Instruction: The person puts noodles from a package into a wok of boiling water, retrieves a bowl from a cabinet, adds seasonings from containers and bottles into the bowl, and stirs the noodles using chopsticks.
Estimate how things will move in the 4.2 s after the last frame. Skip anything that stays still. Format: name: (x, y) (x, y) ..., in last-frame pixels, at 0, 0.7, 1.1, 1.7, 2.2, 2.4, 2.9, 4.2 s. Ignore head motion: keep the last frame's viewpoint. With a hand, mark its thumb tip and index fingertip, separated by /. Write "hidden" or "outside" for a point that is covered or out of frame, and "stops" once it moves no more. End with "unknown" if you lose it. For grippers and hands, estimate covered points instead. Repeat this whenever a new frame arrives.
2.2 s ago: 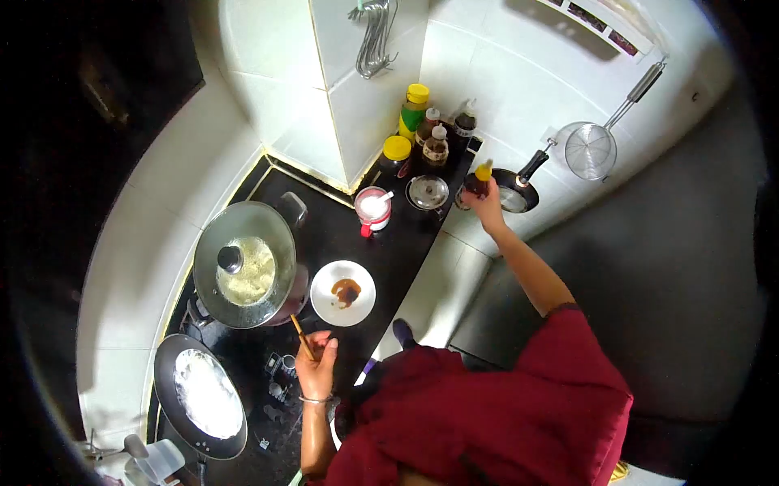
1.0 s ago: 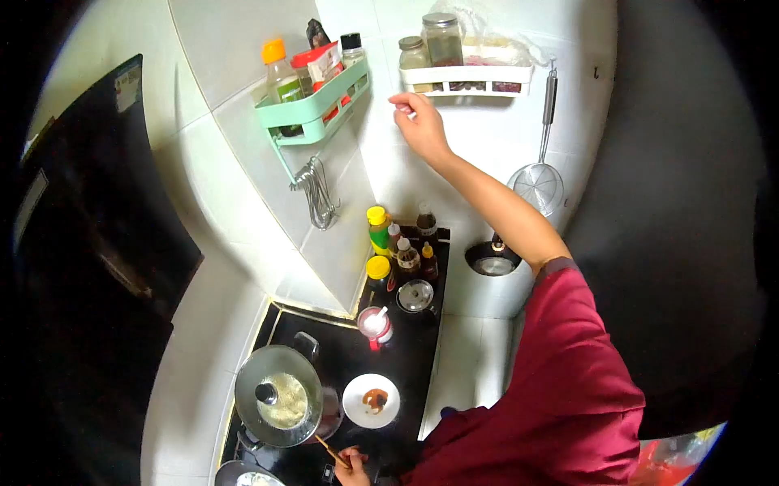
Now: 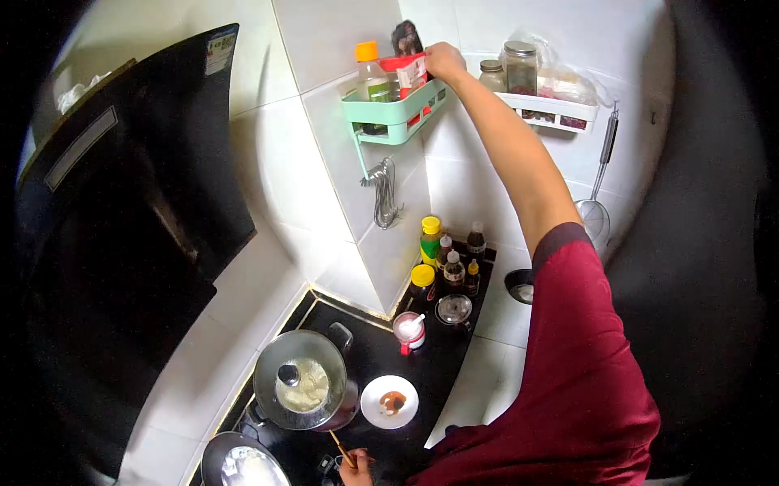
black printed seasoning pouch: (408, 43) (414, 313) (408, 390) (404, 393) (405, 391) (405, 393) (405, 395) hidden
right hand: (422, 61)/(424, 61) (454, 297)/(454, 288) (433, 375)/(433, 370) (429, 377)/(429, 374) stops

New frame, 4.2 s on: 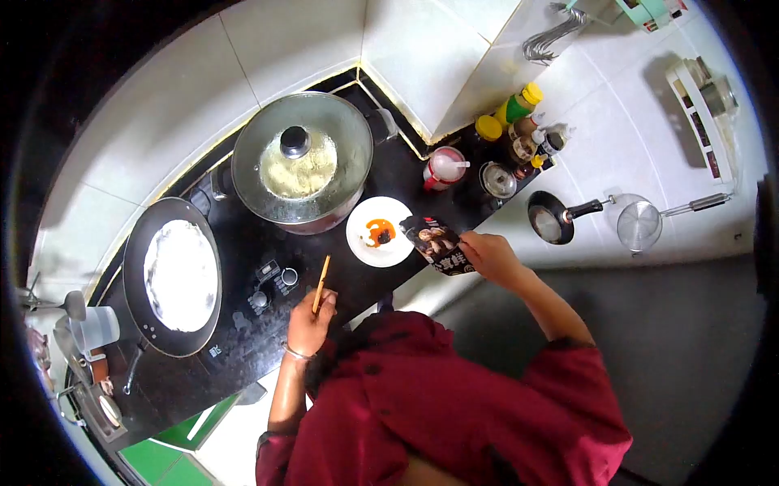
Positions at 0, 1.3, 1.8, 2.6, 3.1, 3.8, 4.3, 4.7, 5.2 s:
pair of long wooden chopsticks: (320, 287) (335, 275) (326, 289) (371, 273) (479, 238) (288, 408) outside outside (150, 481)
white bowl with sauce: (380, 231) (380, 231) (380, 231) (380, 231) (382, 229) (280, 369) (235, 484) outside outside
left hand: (331, 299)/(333, 298) (348, 288)/(350, 291) (340, 298)/(339, 300) (394, 262)/(422, 265) (379, 255)/(357, 244) (276, 391)/(258, 372) outside outside outside

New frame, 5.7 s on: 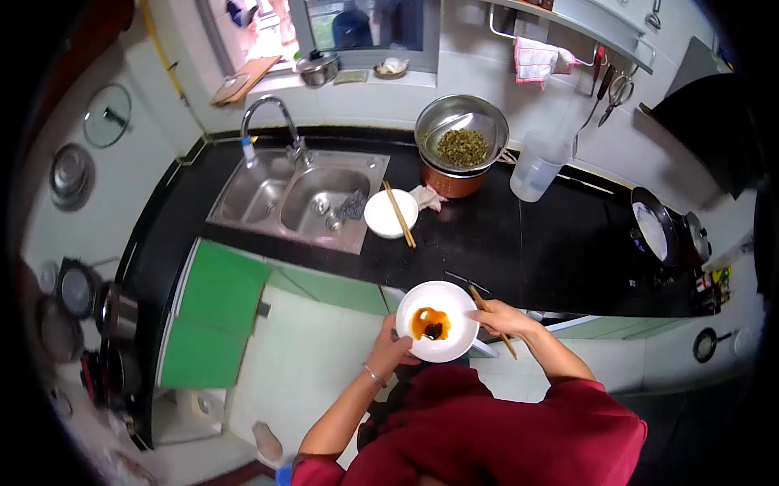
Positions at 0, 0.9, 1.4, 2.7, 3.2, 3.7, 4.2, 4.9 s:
pair of long wooden chopsticks: (492, 321) (472, 269) (485, 232) (329, 42) (335, 45) (340, 49) (339, 52) (344, 43)
white bowl with sauce: (437, 321) (459, 234) stops
small pot lid with black knob: (316, 62) (316, 62) (317, 61) (295, 53) (292, 52) (288, 48) (291, 54) (298, 43)
left hand: (410, 341)/(402, 314) (278, 92)/(279, 92) (302, 55)/(301, 57) (285, 47)/(287, 53) (283, 48)/(286, 52) (278, 45)/(283, 50) (283, 53)/(289, 57) (288, 41)/(290, 43)
right hand: (470, 314)/(474, 322) (472, 250)/(469, 255) (480, 228)/(486, 236) (327, 37)/(331, 41) (332, 40)/(337, 45) (338, 42)/(341, 48) (340, 44)/(341, 50) (352, 33)/(353, 39)

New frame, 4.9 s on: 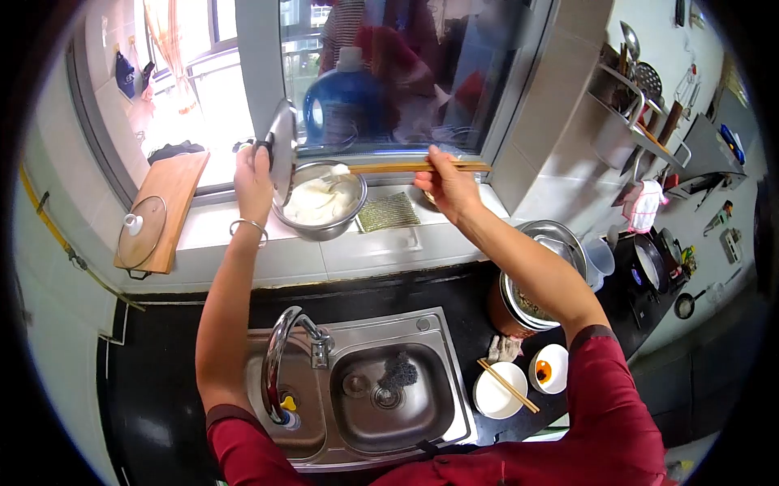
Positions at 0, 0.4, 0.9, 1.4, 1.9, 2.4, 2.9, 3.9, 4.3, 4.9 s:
pair of long wooden chopsticks: (411, 168) (562, 274) (615, 380) (587, 390) (589, 389) (590, 382) (596, 390) (618, 377) (617, 372) (632, 372)
small pot lid with black knob: (282, 152) (333, 185) (326, 189) stops
left hand: (256, 149)/(256, 148) (334, 173)/(316, 164) (321, 175)/(305, 170) (408, 182)/(411, 150) (549, 372)/(570, 353) (534, 457)/(549, 444) (519, 480)/(526, 471) (596, 426)/(597, 422) (595, 427)/(595, 424) (608, 457)/(605, 454)
right hand: (435, 147)/(431, 158) (592, 265)/(583, 270) (634, 383)/(629, 385) (596, 388)/(591, 386) (596, 384)/(589, 385) (602, 378)/(595, 379) (602, 386)/(597, 382) (623, 374)/(617, 374) (622, 367)/(616, 367) (637, 366)/(629, 367)

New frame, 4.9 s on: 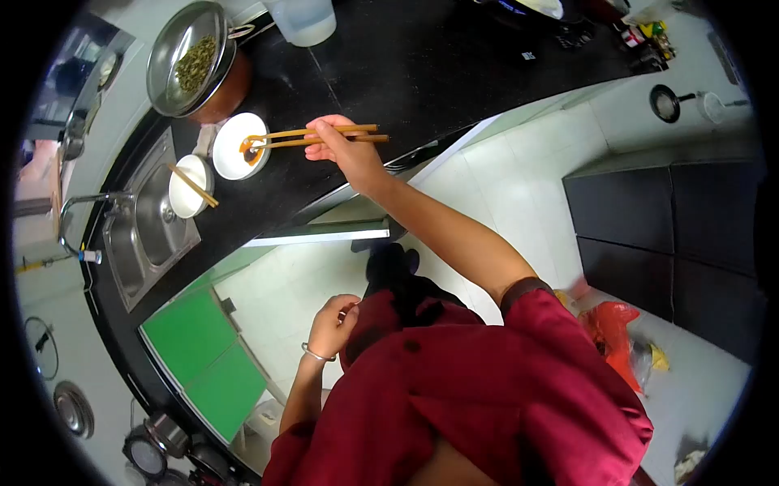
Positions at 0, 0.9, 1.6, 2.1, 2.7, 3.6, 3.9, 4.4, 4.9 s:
pair of long wooden chopsticks: (319, 136) (343, 144) (317, 139) (268, 143) (334, 132) (584, 84) (605, 17) outside outside
white bowl with sauce: (241, 146) (241, 146) (241, 146) (241, 146) (271, 144) (489, 84) (477, 49) (459, 42) (460, 46)
left hand: (355, 310)/(356, 301) (366, 311)/(367, 302) (320, 302)/(319, 292) (245, 195)/(251, 187) (264, 176)/(254, 164) (472, 109)/(458, 93) (465, 70)/(451, 62) (458, 66)/(437, 62) (463, 71)/(442, 68)
right hand: (320, 121)/(311, 126) (347, 131)/(337, 133) (327, 127)/(320, 130) (269, 133)/(267, 138) (355, 122)/(348, 127) (606, 85)/(594, 85) (614, 14)/(607, 14) outside outside

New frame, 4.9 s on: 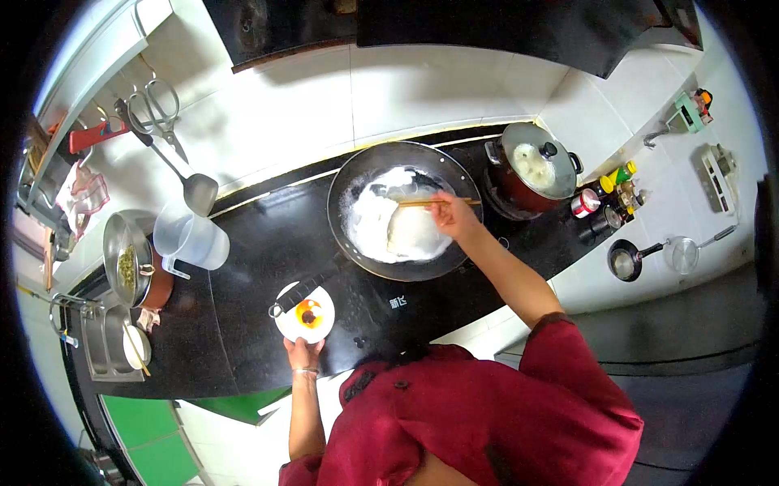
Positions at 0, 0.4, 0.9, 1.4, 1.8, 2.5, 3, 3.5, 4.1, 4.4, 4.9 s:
pair of long wooden chopsticks: (438, 202) (461, 201) (425, 217) (457, 188) (421, 196) (464, 183) (436, 228) (463, 183) (415, 196) (427, 189) (465, 188)
white noodles: (407, 221) (406, 217) (401, 219) (406, 216) (396, 221) (398, 214) (390, 222) (401, 217) stops
left hand: (304, 338)/(293, 327) (305, 341)/(291, 333) (297, 368)/(284, 364) (302, 379)/(292, 375) (303, 378)/(295, 372) (305, 370)/(301, 364) (311, 372)/(307, 367) (310, 375)/(310, 372) stops
right hand: (439, 192)/(435, 198) (472, 187)/(461, 196) (421, 214)/(416, 211) (453, 171)/(452, 174) (418, 183)/(415, 191) (477, 168)/(469, 175) (429, 227)/(426, 227) (461, 173)/(458, 177) (415, 181)/(410, 190) (430, 177)/(427, 185) (475, 172)/(466, 181)

